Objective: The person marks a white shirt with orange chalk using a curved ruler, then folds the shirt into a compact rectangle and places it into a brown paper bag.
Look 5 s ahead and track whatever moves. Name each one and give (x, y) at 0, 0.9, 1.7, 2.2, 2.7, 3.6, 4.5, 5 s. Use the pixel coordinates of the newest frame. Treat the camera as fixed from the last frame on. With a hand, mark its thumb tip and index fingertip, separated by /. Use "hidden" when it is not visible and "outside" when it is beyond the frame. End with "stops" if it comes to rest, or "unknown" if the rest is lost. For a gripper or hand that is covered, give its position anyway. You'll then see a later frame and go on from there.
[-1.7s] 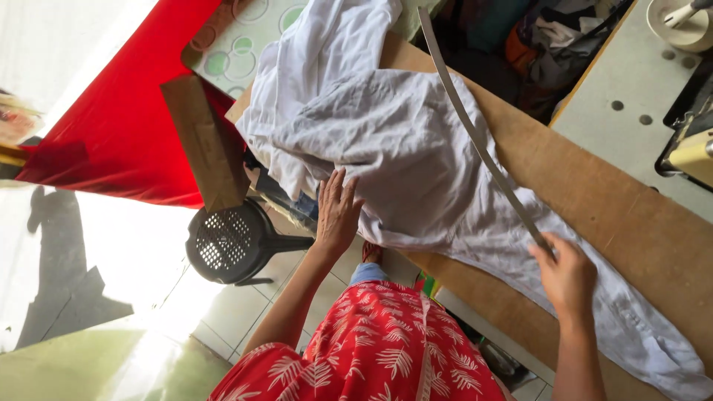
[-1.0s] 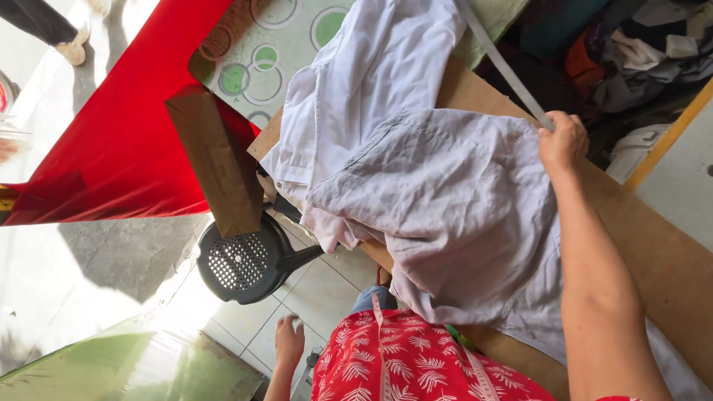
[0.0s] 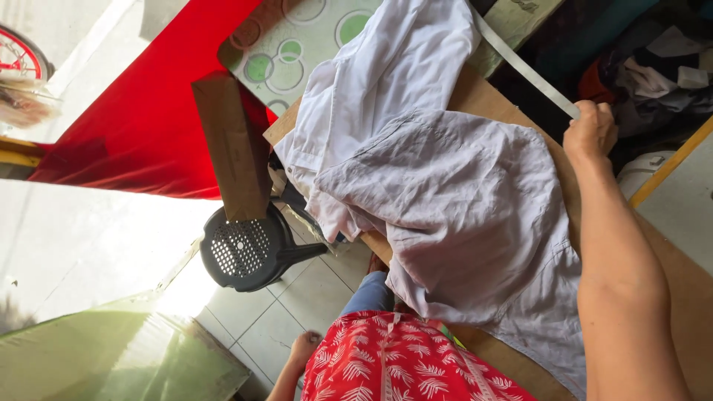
curved metal ruler: (497, 42) (470, 17) stops
pale lavender-grey shirt: (468, 217) (470, 221) (504, 245) (254, 42) (278, 28) (305, 13) stops
white button-up shirt: (373, 78) (373, 78) (373, 78) (373, 78) (373, 78) (373, 78) (352, 128) (501, 254)
orange tailor's chalk: hidden hidden hidden hidden (472, 280) (484, 79) (477, 11) (477, 11)
left hand: (326, 338)/(320, 337) (360, 147)/(359, 142) (456, 228)/(464, 181) outside unknown
right hand: (585, 131)/(576, 105) (539, 141)/(548, 132) (493, 240)/(502, 221) (492, 258)/(492, 250) (473, 269)/(477, 259) (484, 83)/(489, 72) (477, 152)/(470, 131) unknown

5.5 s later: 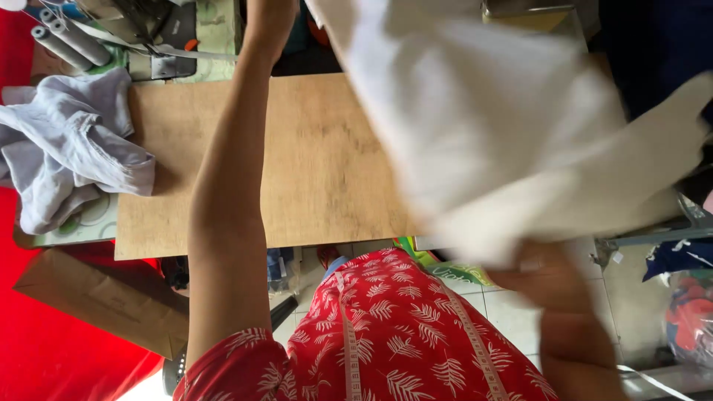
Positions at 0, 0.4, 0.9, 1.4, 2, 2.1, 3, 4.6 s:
white button-up shirt: (501, 134) (406, 146) (405, 154) (413, 155) (374, 195) (372, 190) (374, 183) (380, 179)
right hand: (487, 269)/(510, 271) (418, 221)/(408, 201) (496, 182)/(511, 177) (521, 164)/(530, 161) (510, 241)/(519, 231) (505, 198)/(506, 186) (493, 127)/(505, 128) (589, 267)/(595, 262)

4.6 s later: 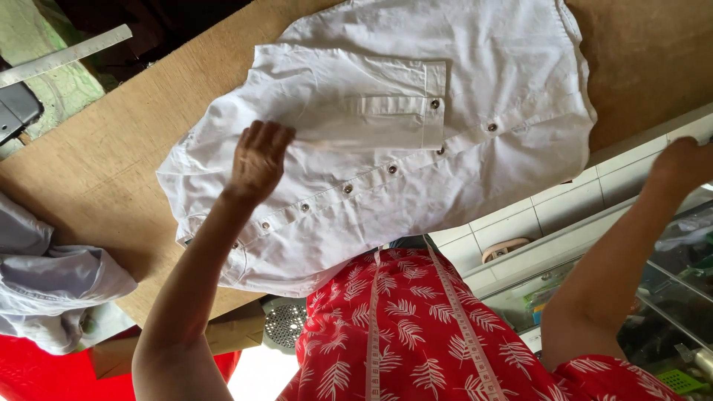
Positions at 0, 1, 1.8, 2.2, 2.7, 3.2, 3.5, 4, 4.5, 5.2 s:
white button-up shirt: (379, 139) (364, 132) (364, 132) (364, 132) (366, 137) (382, 149) (377, 153) (379, 152) (375, 126) (368, 173)
left hand: (266, 137)/(287, 131) (254, 186)/(247, 172) (150, 35)/(84, 24) (254, 240)/(248, 233) (314, 302)/(296, 274) (306, 291)/(312, 287) (304, 287)/(291, 291) (326, 243)/(323, 248) (353, 303)/(322, 297) (330, 320)/(334, 314)
right hand: (677, 151)/(688, 142) (696, 141)/(701, 134) (499, 52)/(507, 41) (627, 58)/(637, 53) (549, 185)/(545, 161) (550, 201)/(555, 182) (531, 202)/(535, 191) (530, 208)/(533, 199) (529, 206)/(535, 193) (573, 226)/(603, 196)

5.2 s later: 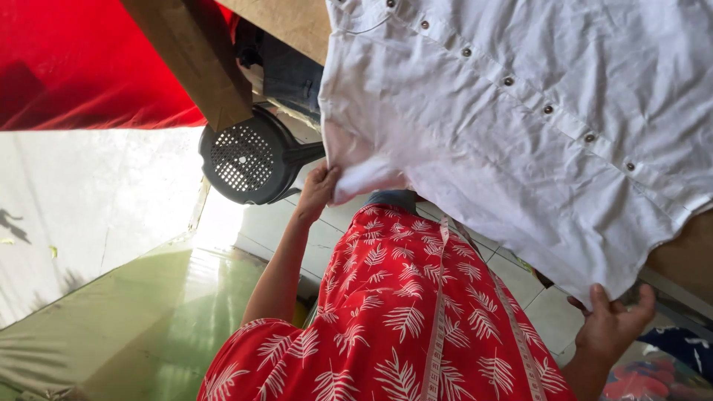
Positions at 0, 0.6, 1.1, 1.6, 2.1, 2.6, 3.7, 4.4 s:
left hand: (339, 167)/(344, 169) (347, 91)/(333, 93) (341, 107)/(338, 98) (320, 104)/(322, 107) (338, 103)/(326, 101) (339, 107)/(334, 100) (342, 109)/(339, 97) (360, 175)/(355, 179)
right hand: (594, 289)/(642, 287) (574, 276)/(583, 265) (569, 271)/(578, 260) (569, 269)/(579, 260) (572, 268)/(581, 258) (575, 268)/(586, 259) (574, 266)/(587, 263) (608, 288)/(615, 287)

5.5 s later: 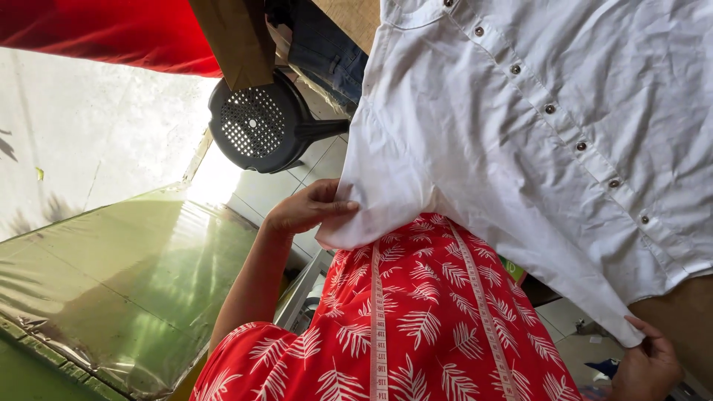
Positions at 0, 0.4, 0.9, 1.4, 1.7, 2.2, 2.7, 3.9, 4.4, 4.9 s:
white button-up shirt: (535, 128) (558, 122) (581, 110) (588, 104) (600, 94) (602, 80) (593, 53) (586, 93) (552, 72) (538, 88)
left hand: (355, 208)/(368, 206) (422, 109)/(425, 116) (407, 12)/outside (392, 36)/(379, 33) (430, 37)/(428, 27) (412, 62)/(442, 35) (465, 94)/(496, 59) (403, 33)/(396, 1) (385, 42)/(383, 43) (381, 65)/(366, 56)
right hand: (622, 330)/(633, 318) (669, 324)/(680, 301) (687, 266)/(686, 267) (663, 260)/(665, 265) (608, 157)/(618, 149) outside outside (566, 195)/(576, 161) (416, 36)/(416, 14) (397, 86)/(392, 88)

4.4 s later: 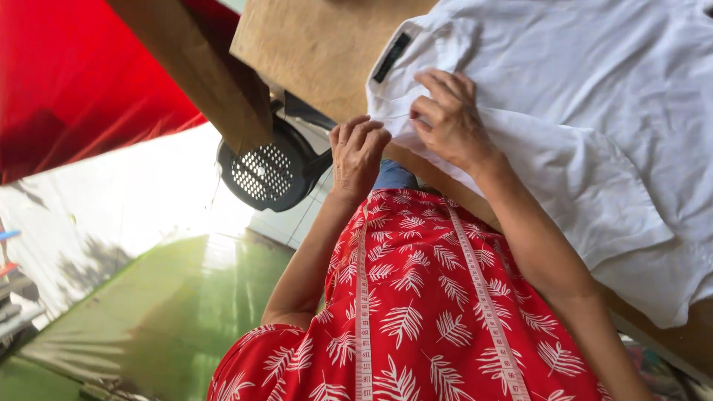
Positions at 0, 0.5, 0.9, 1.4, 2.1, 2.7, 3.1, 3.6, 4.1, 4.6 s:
white button-up shirt: (557, 128) (544, 137) (543, 140) (540, 143) (543, 144) (558, 131) (580, 132) (580, 132) (588, 144) (567, 160)
left hand: (387, 135)/(386, 137) (385, 144)/(369, 134) (386, 155)/(371, 133) (396, 155)/(392, 140) (400, 173)/(392, 138) (393, 141)/(389, 132) (419, 136)/(421, 98) outside outside (527, 35)/(541, 13)
right hand: (417, 121)/(414, 108) (404, 173)/(400, 178) (403, 180)/(398, 184) (402, 192)/(398, 195) (403, 195)/(398, 198) (510, 150)/(514, 135) (504, 185)/(526, 148) outside outside outside

